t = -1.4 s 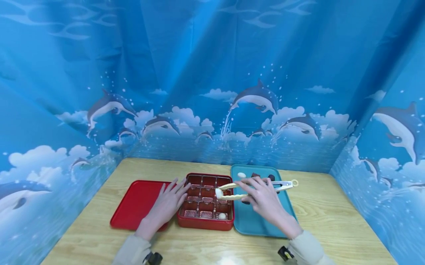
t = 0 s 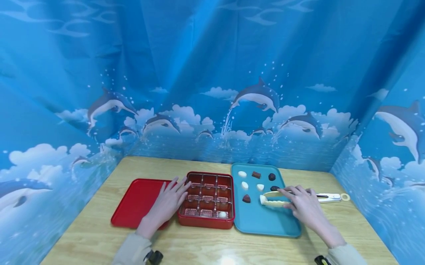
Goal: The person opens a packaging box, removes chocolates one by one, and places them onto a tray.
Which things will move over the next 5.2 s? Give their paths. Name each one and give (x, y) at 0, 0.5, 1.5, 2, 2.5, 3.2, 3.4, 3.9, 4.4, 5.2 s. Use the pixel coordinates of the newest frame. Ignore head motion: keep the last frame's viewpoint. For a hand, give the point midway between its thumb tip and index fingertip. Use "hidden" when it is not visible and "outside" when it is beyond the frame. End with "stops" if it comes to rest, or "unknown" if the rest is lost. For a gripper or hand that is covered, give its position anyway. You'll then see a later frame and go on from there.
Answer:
cream and metal tongs: (305, 199) (301, 199) (288, 184) (259, 181) (243, 185) (229, 187) (232, 188) (249, 187) (259, 192) (304, 194)
white chocolate: (222, 214) (222, 214) (222, 214) (222, 214) (222, 214) (221, 214) (221, 214) (221, 212) (222, 206) (260, 193)
right hand: (280, 197) (277, 198) (261, 186) (237, 192) (228, 198) (222, 205) (223, 204) (232, 201) (238, 199) (280, 194)

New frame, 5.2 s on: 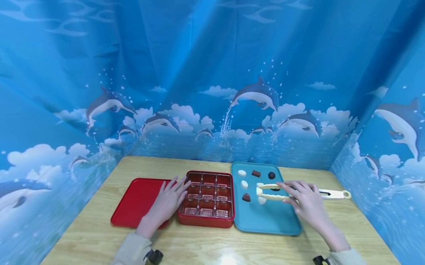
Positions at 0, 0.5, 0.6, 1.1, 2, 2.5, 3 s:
cream and metal tongs: (303, 193) (325, 201) (325, 201) (322, 203) (315, 201) (318, 199) hidden
white chocolate: (260, 191) (279, 199) (280, 201) (277, 202) stops
right hand: (279, 192) (297, 199) (297, 200) (294, 200) (293, 189) (307, 184) unknown

